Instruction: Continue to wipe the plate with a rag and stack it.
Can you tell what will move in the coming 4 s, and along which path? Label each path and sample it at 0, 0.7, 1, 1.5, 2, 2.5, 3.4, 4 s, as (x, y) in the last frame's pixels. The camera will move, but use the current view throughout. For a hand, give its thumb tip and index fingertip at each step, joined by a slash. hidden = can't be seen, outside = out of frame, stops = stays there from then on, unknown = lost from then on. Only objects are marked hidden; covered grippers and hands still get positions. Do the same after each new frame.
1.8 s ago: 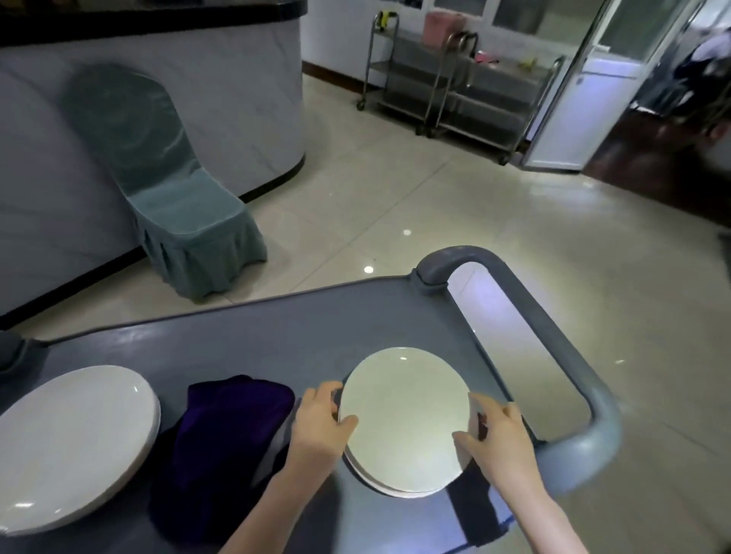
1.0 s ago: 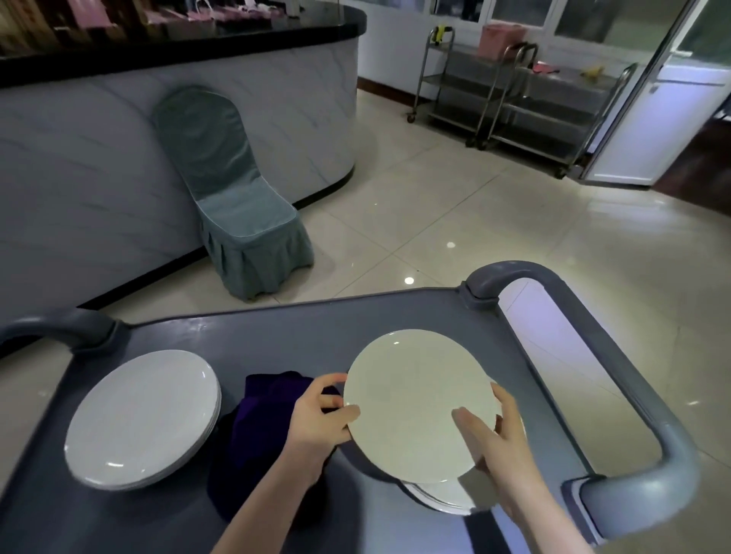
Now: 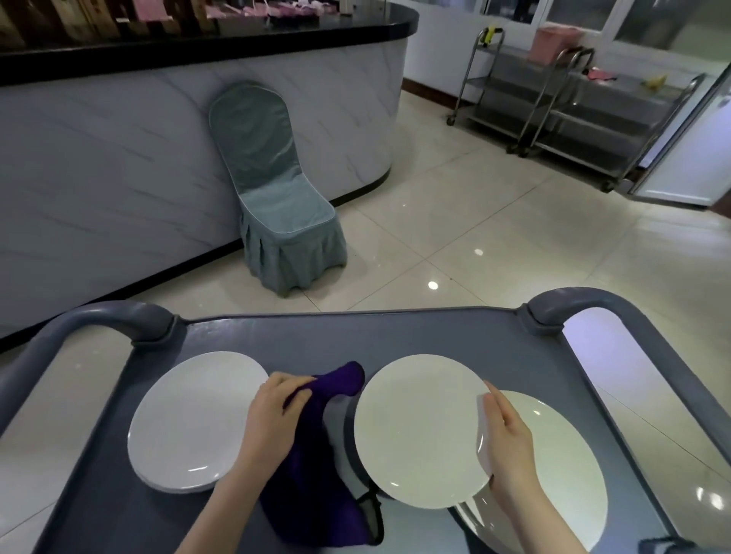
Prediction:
white round plate: (425, 431) (388, 426) (389, 408) (400, 393) (404, 404) (398, 407) (409, 435) (401, 430)
purple and gray rag: (316, 457) (362, 443) (356, 450) (355, 437) (322, 423) (323, 415) (328, 440) (320, 438)
left hand: (304, 390)/(315, 380) (365, 418)/(351, 366) (398, 476)/(419, 440) (377, 425)/(380, 371) (367, 418)/(373, 366) (367, 388)/(369, 341) (357, 357)/(357, 366) (348, 347)/(349, 361)
right hand: (485, 400)/(473, 376) (448, 391)/(432, 371) (453, 385)/(442, 368) (466, 370)/(454, 351) (469, 381)/(455, 362) (455, 373)/(441, 356) (426, 368)/(412, 351) (418, 355)/(407, 337)

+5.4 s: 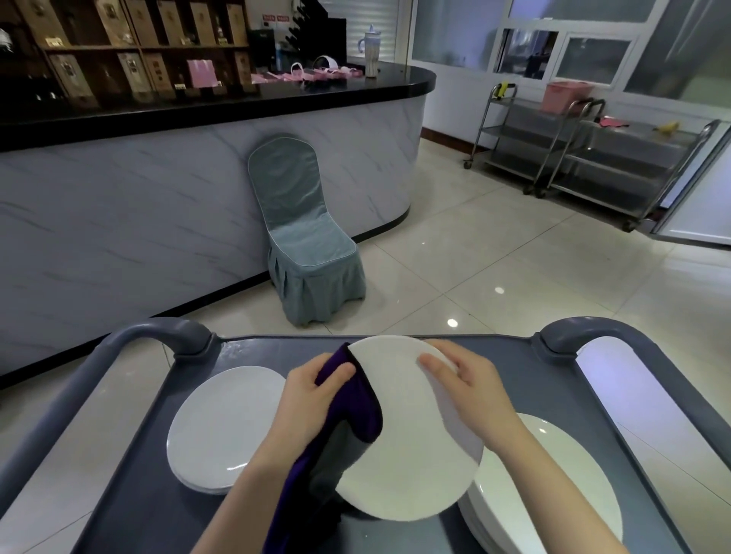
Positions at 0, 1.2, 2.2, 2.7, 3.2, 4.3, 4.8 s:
white round plate: (405, 427) (395, 384) (392, 400) (392, 397) (390, 369) (380, 383) (398, 413)
purple and gray rag: (331, 440) (334, 436) (325, 444) (329, 443) (339, 427) (330, 442) (335, 428)
left hand: (346, 366)/(354, 367) (330, 360)/(339, 370) (329, 372)/(336, 389) (328, 380)/(337, 395) (326, 358)/(336, 361) (318, 365)/(332, 373) (342, 353)/(352, 357)
right hand: (426, 352)/(410, 344) (450, 347)/(440, 337) (441, 347)/(429, 358) (444, 349)/(431, 362) (450, 332)/(447, 365) (432, 366)/(422, 369) (415, 338)/(445, 367)

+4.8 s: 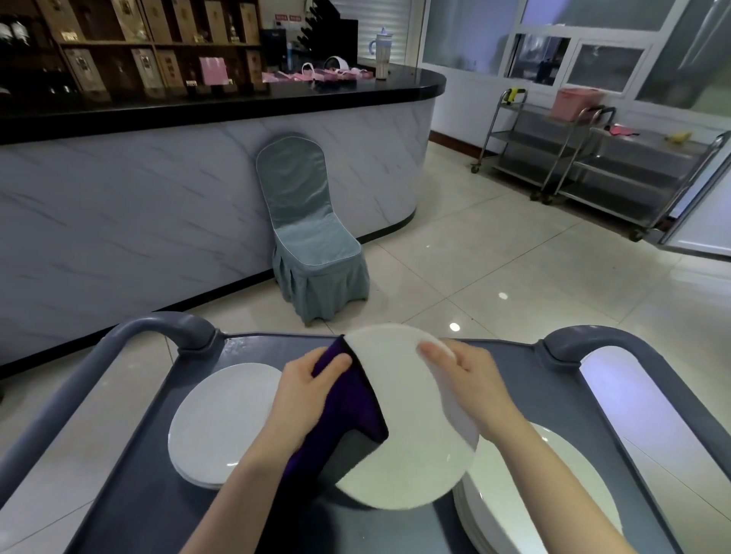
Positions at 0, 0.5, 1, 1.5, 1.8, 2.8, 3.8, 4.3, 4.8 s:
white round plate: (400, 416) (398, 435) (386, 374) (379, 380) (387, 386) (419, 384) (422, 395) (423, 397) (422, 403)
purple and gray rag: (337, 428) (335, 434) (354, 446) (314, 428) (305, 426) (350, 421) (356, 428) (354, 427) (365, 429)
left hand: (346, 354)/(356, 357) (358, 364)/(361, 370) (331, 377)/(339, 378) (316, 351)/(329, 357) (320, 344)/(336, 351) (397, 393)/(413, 351) (397, 389)/(408, 344) (404, 390)/(405, 342) (429, 395)/(440, 345)
right hand: (420, 341)/(449, 371) (398, 359)/(413, 378) (448, 370)/(429, 372) (420, 419)/(392, 394) (428, 413)/(379, 400) (461, 349)/(432, 348) (463, 356)/(431, 368) (466, 354)/(438, 361) (451, 368)/(422, 371)

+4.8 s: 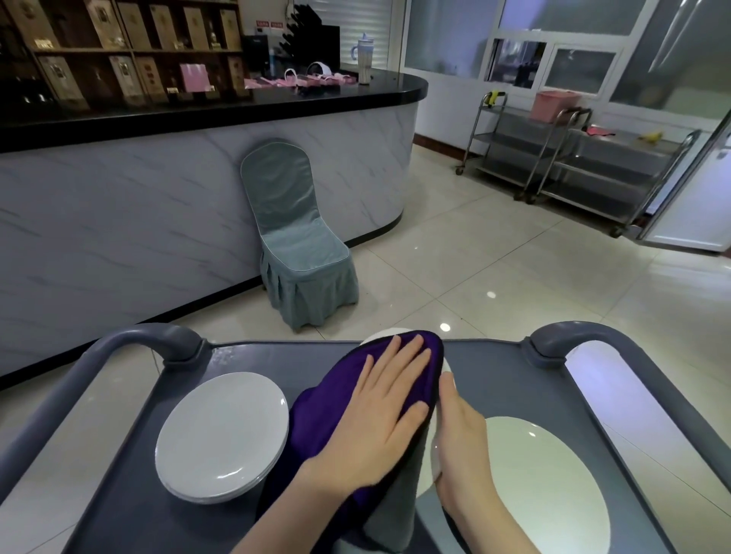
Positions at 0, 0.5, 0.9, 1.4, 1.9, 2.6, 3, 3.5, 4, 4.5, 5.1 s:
white round plate: (411, 406) (415, 401) (399, 384) (409, 409) (407, 403) (439, 397) (355, 405) (264, 425) (223, 432) stops
purple and gray rag: (356, 434) (316, 454) (343, 436) (334, 438) (340, 444) (330, 470) (322, 500) stops
left hand: (418, 396)/(427, 347) (369, 418)/(356, 371) (414, 398)/(419, 344) (376, 377)/(373, 335) (410, 404)/(414, 355) (388, 436)/(395, 403) (318, 386)/(314, 380) (210, 436)/(209, 406) (166, 452)/(165, 427) (159, 454)/(160, 428) (249, 440)/(257, 418)
right hand: (439, 369)/(410, 373) (471, 360)/(443, 371) (443, 364)/(411, 364) (450, 370)/(424, 404) (449, 374)/(416, 385) (464, 362)/(470, 406) (336, 460)/(320, 420) (320, 423)/(310, 407) (278, 427)/(272, 423) (274, 427)/(271, 423) (349, 416)/(344, 408)

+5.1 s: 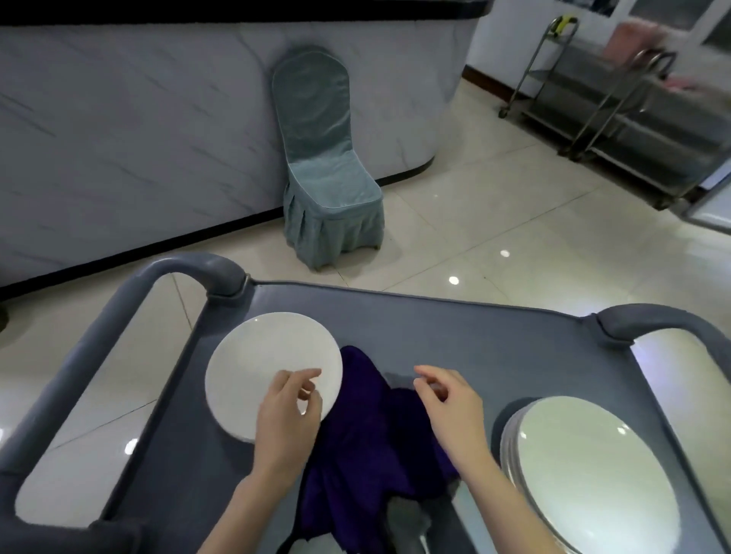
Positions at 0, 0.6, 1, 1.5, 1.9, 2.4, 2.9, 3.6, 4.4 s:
white round plate: (596, 477) (565, 472) (562, 471) (537, 444) (452, 431) (428, 438) (459, 434) (464, 403) (483, 394)
purple and gray rag: (371, 451) (371, 451) (371, 451) (371, 451) (371, 451) (351, 470) (442, 442) (440, 436) (419, 432)
left hand: (312, 391)/(320, 370) (533, 461)/(513, 429) (532, 476)/(525, 442) (497, 464)/(489, 427) (370, 455)/(379, 439) (332, 476)/(329, 474) (472, 487)/(475, 487) (523, 454)/(538, 408) (481, 413)/(491, 364)
right hand: (418, 381)/(412, 371) (644, 497)/(657, 463) (648, 513)/(653, 471) (611, 450)/(620, 422) (522, 402)/(512, 394) (483, 399)/(469, 402) (525, 402)/(530, 434) (551, 391)/(521, 408) (587, 371)/(558, 399)

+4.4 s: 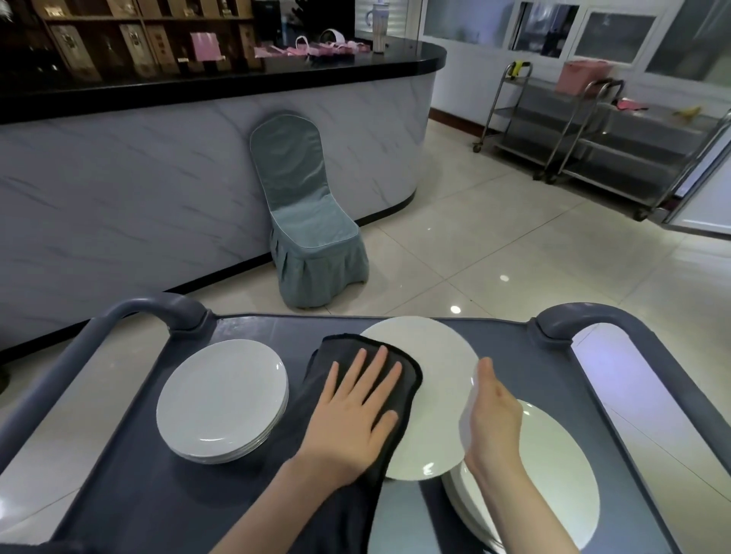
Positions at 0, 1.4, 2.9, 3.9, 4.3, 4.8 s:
white round plate: (413, 397) (441, 422) (404, 378) (419, 415) (409, 452) (397, 378)
purple and gray rag: (343, 434) (365, 446) (350, 437) (331, 439) (325, 445) (344, 443)
left hand: (390, 408)/(398, 362) (388, 352)/(378, 365) (336, 352)/(347, 364) (358, 354)/(360, 366) (383, 372)/(370, 379) (327, 356)/(338, 369)
right hand: (479, 360)/(461, 389) (482, 367)/(475, 380) (459, 356)/(456, 355) (451, 348)/(450, 372) (415, 368)/(433, 396) (460, 366)/(448, 373)

